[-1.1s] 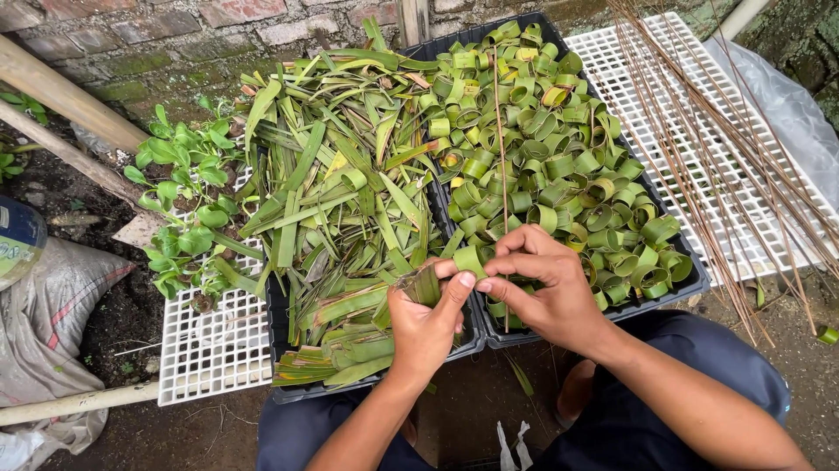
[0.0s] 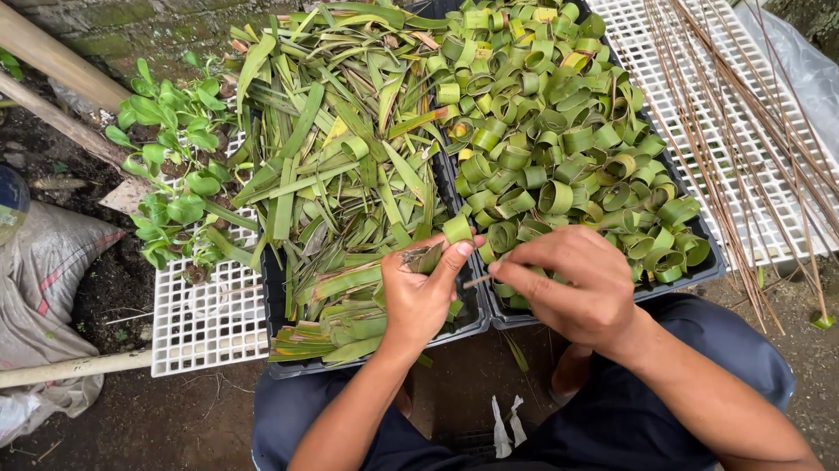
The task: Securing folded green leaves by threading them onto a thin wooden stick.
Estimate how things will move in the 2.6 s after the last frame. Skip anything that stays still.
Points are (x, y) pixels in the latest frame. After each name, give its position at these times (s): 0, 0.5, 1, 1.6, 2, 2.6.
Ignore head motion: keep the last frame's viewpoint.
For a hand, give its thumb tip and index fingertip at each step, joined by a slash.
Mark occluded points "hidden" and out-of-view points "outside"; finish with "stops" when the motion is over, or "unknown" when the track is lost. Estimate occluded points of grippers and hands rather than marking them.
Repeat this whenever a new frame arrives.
rolled green leaf ring: (458, 230) (470, 237) (479, 245) (487, 256) (483, 239) (490, 238)
thin wooden stick: (480, 279) (681, 279) (666, 302) (644, 306) (651, 297) (666, 253)
small bundle of leaf strips: (422, 258) (437, 271) (462, 295) (481, 312) (460, 302) (440, 272)
left hand: (468, 247)/(471, 237) (480, 249)/(483, 234) (487, 260)/(493, 242) (484, 277)/(494, 257) (474, 266)/(485, 241) (482, 256)/(484, 247)
right hand: (511, 276)/(496, 275) (511, 250)/(501, 255) (510, 260)/(507, 264) (504, 266)/(499, 274) (507, 252)/(500, 256) (504, 258)/(506, 252)

